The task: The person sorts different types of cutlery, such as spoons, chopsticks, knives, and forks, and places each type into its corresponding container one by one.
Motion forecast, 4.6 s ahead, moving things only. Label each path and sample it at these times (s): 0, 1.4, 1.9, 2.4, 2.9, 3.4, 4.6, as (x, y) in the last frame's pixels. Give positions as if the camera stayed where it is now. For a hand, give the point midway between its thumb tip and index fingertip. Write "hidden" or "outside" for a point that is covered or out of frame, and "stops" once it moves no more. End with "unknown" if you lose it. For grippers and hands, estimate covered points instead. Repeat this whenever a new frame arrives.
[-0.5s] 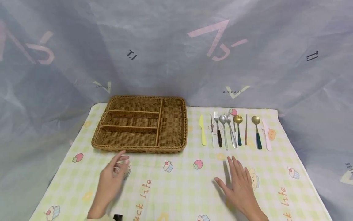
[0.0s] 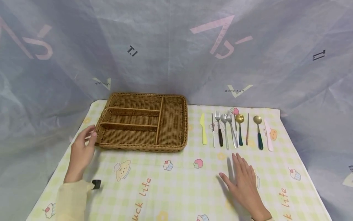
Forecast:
pink plastic knife: (268, 134) (268, 134) (268, 133) (268, 133) (269, 134) (271, 134) (259, 132)
left hand: (93, 128) (99, 117) stops
right hand: (227, 164) (265, 146) (271, 142) (273, 146) (273, 147) (275, 147) (262, 144)

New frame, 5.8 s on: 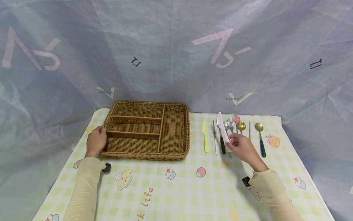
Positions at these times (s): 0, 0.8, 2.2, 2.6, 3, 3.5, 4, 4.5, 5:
pink plastic knife: (224, 131) (202, 129) (177, 129) (175, 130) (175, 131) stops
right hand: (228, 142) (204, 139) (179, 138) (179, 140) (179, 141) (179, 142) (179, 140) (188, 143) (202, 151)

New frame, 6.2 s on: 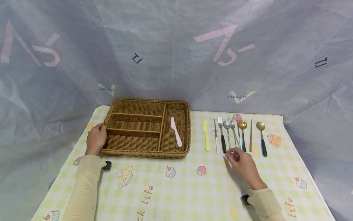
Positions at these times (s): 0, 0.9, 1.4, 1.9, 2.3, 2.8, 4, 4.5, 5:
long gold spoon with dark green handle: (263, 139) (263, 139) (263, 138) (262, 138) (262, 138) (262, 138) (261, 139) (258, 138) (253, 136)
right hand: (228, 154) (256, 149) (268, 144) (265, 149) (266, 150) (266, 150) (267, 152) (263, 151) (259, 150)

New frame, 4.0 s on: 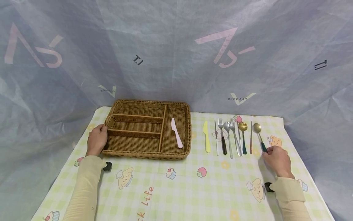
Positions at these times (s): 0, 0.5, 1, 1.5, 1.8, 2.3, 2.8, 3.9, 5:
long gold spoon with dark green handle: (261, 141) (259, 140) (253, 138) (246, 135) (241, 134) (227, 131) (214, 131) (185, 132) (163, 136)
right hand: (268, 154) (264, 153) (259, 152) (253, 149) (246, 147) (235, 143) (222, 142) (195, 141) (175, 142)

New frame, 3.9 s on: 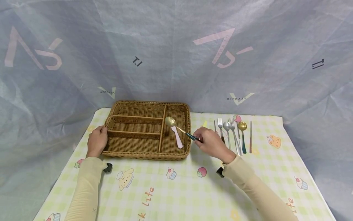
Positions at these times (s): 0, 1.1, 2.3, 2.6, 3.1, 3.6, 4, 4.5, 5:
long gold spoon with dark green handle: (184, 132) (163, 136) (144, 130) (139, 127) stops
right hand: (195, 141) (175, 142) (155, 135) (151, 131) (150, 128) (150, 127) (150, 127) (151, 129) (166, 130)

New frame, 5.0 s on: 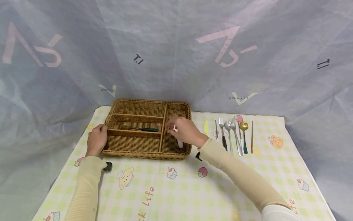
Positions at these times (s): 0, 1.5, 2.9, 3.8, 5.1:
right hand: (167, 130) (238, 147) (254, 148) (254, 149) (256, 152)

